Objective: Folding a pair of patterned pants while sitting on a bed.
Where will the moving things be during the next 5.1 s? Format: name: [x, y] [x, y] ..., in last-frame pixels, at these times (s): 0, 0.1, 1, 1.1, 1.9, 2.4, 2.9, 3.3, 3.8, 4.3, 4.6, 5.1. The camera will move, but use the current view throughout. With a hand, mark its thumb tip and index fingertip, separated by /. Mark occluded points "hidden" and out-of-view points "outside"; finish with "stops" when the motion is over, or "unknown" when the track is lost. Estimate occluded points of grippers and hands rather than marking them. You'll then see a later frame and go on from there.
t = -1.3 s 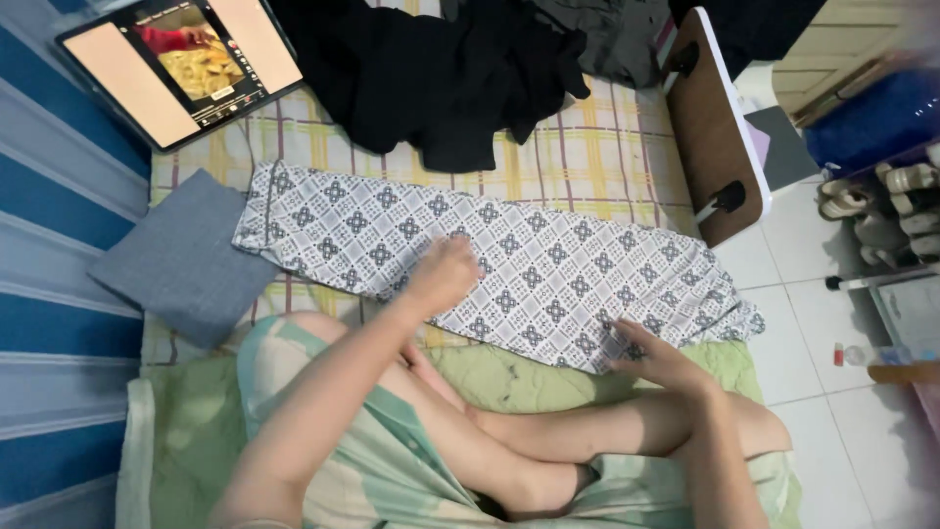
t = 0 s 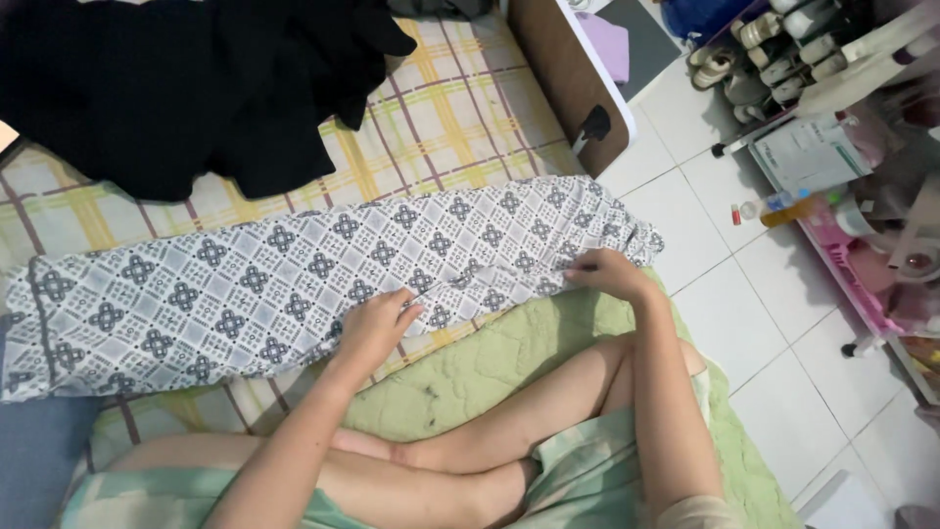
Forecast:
white and navy patterned pants: [360, 275] [357, 278] [340, 282] [340, 282] [340, 282] [340, 282] [342, 277] [356, 277] [313, 283] [303, 283] [279, 279] [240, 296]
left hand: [421, 307]/[409, 303] [421, 308]/[409, 304] [430, 307]/[420, 271] [429, 307]/[424, 269] [417, 302]/[416, 265] [415, 303]/[412, 263] [418, 303]/[413, 262] [413, 302]/[407, 262] [286, 261]/[346, 248] [291, 283]/[257, 268] [157, 276]/[146, 270] outside
right hand: [566, 279]/[570, 273] [566, 278]/[571, 279] [503, 265]/[509, 245] [454, 284]/[457, 250] [494, 249]/[509, 222] [506, 239]/[515, 205] [639, 232]/[645, 242] [683, 214]/[679, 205] [351, 313]/[352, 257] [423, 356]/[408, 343] [469, 304]/[461, 296] [450, 312]/[441, 306]

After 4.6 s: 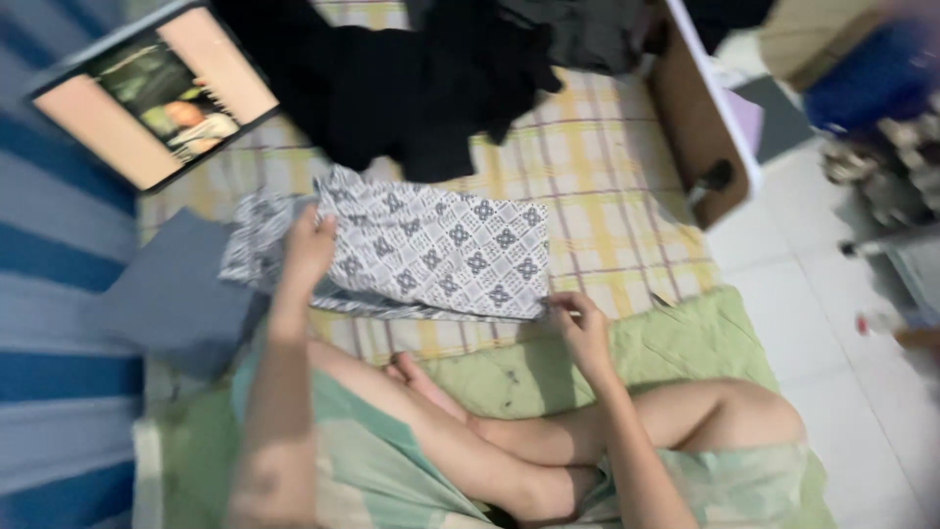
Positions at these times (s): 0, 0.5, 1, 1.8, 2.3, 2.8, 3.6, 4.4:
white and navy patterned pants: [399, 253] [360, 264] [366, 261] [458, 261] [457, 256] [454, 254] [559, 237] [671, 157]
left hand: [328, 219]/[321, 214] [204, 230]/[201, 223] [255, 251]/[224, 238] [353, 253]/[330, 223] [599, 213]/[589, 196] [599, 203]/[586, 196] [610, 149]/[633, 118] outside
right hand: [558, 307]/[551, 299] [539, 311]/[531, 303] [487, 280]/[508, 266] [590, 293]/[599, 283] [584, 304]/[598, 313] [580, 318]/[600, 323] [686, 281]/[694, 252] [857, 36]/[860, 20]

